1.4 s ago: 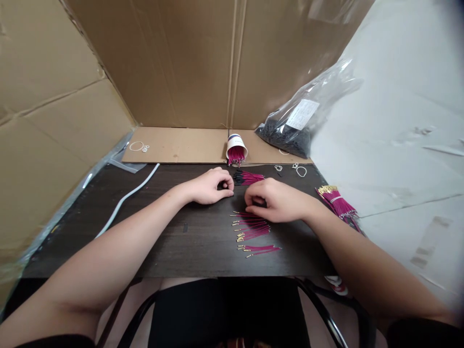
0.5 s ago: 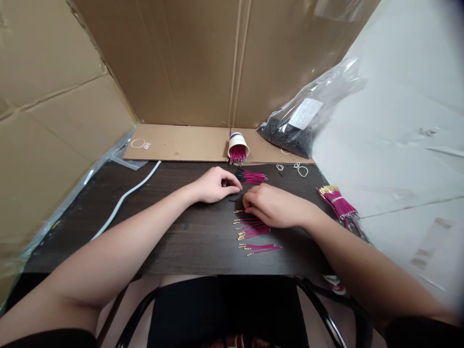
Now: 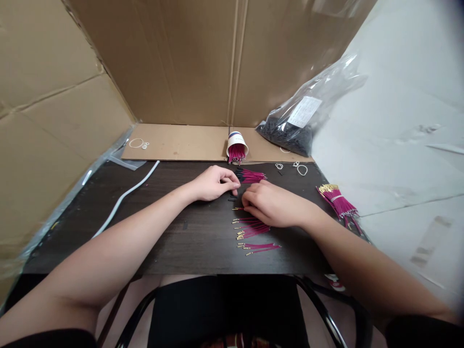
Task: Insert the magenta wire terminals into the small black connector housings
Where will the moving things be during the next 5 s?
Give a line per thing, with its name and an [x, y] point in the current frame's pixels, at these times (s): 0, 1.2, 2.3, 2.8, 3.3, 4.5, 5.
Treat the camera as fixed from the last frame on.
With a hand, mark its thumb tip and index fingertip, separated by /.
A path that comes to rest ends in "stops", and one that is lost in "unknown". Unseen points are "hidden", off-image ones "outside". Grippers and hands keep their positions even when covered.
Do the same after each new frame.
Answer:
magenta wire with gold terminal: [240, 209] [244, 178] [243, 179] [242, 179] [247, 174] hidden hidden
magenta wire with gold terminal: hidden [251, 207] [251, 207] [251, 207] [251, 207] [241, 197] [246, 179]
small black connector housing: [238, 186] [237, 177] [239, 178] [239, 178] [241, 173] hidden hidden
small black connector housing: hidden [230, 191] [230, 191] [230, 191] hidden [235, 180] [237, 180]
left hand: [240, 187]/[238, 189] [237, 176]/[237, 179] [239, 177]/[238, 179] [240, 177]/[239, 179] [234, 185]/[235, 181] [236, 181]/[236, 179] [238, 181]/[238, 181]
right hand: [247, 207]/[251, 210] [252, 178]/[247, 181] [249, 179]/[244, 182] [249, 179]/[245, 182] [252, 173]/[250, 175] [247, 196]/[249, 199] [254, 182]/[250, 183]

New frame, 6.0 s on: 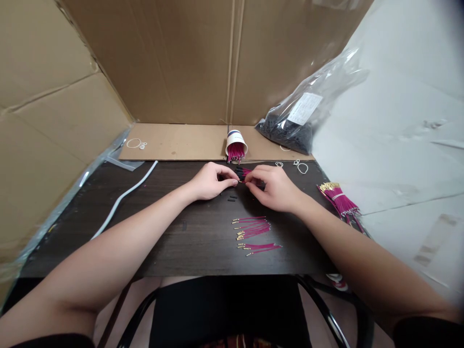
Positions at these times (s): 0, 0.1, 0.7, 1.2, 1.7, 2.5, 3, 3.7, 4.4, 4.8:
magenta wire with gold terminal: [243, 182] [242, 182] [242, 182] [245, 179] [247, 173] hidden hidden hidden hidden hidden
magenta wire with gold terminal: [250, 217] [250, 217] [250, 217] [250, 217] [250, 217] [241, 217] [242, 192] [243, 187] [245, 170] [244, 170]
small black connector housing: [239, 182] [239, 182] [239, 182] [240, 179] [240, 172] hidden hidden hidden hidden hidden
small black connector housing: [233, 197] [233, 197] [233, 197] [233, 197] [233, 197] [234, 194] [234, 192] [236, 182] [237, 173] [237, 170]
left hand: [238, 183]/[239, 183] [238, 184]/[240, 183] [240, 185]/[240, 184] [240, 179]/[238, 175] [235, 192]/[233, 188] [235, 200]/[233, 199] [235, 193]/[233, 194] [233, 193]/[233, 193] [237, 178]/[236, 177] [237, 173]/[237, 173]
right hand: [250, 184]/[247, 186] [248, 183]/[246, 186] [249, 184]/[246, 186] [250, 181]/[247, 183] [250, 172]/[249, 173] [248, 218]/[250, 219] [247, 195]/[248, 200] [250, 188]/[249, 190] [252, 170]/[250, 173] [251, 170]/[251, 174]

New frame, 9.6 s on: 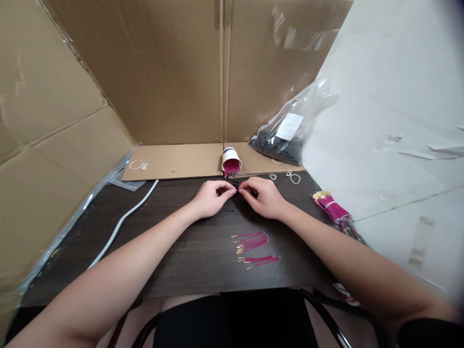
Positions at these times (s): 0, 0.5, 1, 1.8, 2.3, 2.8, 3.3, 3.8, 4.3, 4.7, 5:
magenta wire with gold terminal: [239, 189] [243, 181] [243, 186] hidden hidden hidden hidden hidden hidden hidden hidden
magenta wire with gold terminal: [247, 234] [247, 234] [247, 234] [240, 233] [236, 214] [241, 192] stops
small black connector housing: [231, 211] [231, 211] [232, 203] [234, 191] stops
left hand: [236, 192]/[236, 193] [234, 199]/[230, 195] [234, 208]/[231, 208] [233, 194]/[236, 191] [233, 192]/[235, 192] [234, 191]/[235, 191] [235, 192]/[235, 192] [236, 195]/[237, 194] stops
right hand: [242, 190]/[241, 193] [247, 182]/[245, 183] [245, 186]/[244, 187] [244, 234]/[246, 234] [241, 212]/[242, 216] [248, 192]/[244, 194] stops

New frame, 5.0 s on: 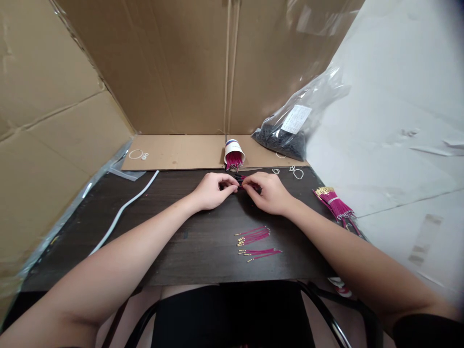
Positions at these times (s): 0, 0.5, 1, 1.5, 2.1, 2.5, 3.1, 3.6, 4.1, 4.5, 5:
magenta wire with gold terminal: hidden hidden hidden hidden hidden [251, 230] [244, 232] [237, 224] [236, 223] [235, 221] [237, 224]
magenta wire with gold terminal: hidden hidden hidden hidden hidden [252, 232] [245, 234] [238, 226] [238, 225] [236, 225] [240, 224]
left hand: [237, 188]/[239, 188] [237, 188]/[239, 188] [238, 189]/[239, 184] [227, 195]/[212, 196] [220, 203]/[222, 204] [227, 201]/[227, 201] [237, 193]/[240, 191] [237, 190]/[237, 190] stops
right hand: [246, 186]/[244, 189] [246, 186]/[244, 189] [247, 185]/[245, 187] [248, 178]/[247, 180] [251, 187]/[252, 187] [254, 203]/[256, 202] [254, 231]/[255, 231] [248, 224]/[248, 225] [245, 223]/[247, 225] [240, 222]/[242, 221] [242, 221]/[245, 222]

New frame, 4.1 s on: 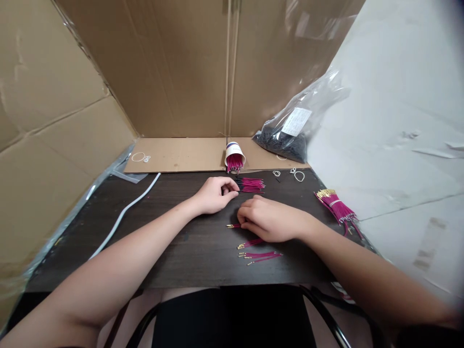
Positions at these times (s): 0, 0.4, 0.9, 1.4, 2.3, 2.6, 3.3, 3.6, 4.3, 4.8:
magenta wire with gold terminal: [237, 225] [235, 223] [237, 227] [244, 188] stops
right hand: [246, 226]/[248, 228] [241, 225]/[243, 224] [242, 224]/[246, 225] [250, 189]/[245, 188] [251, 187]/[246, 189] [248, 189]/[244, 191] stops

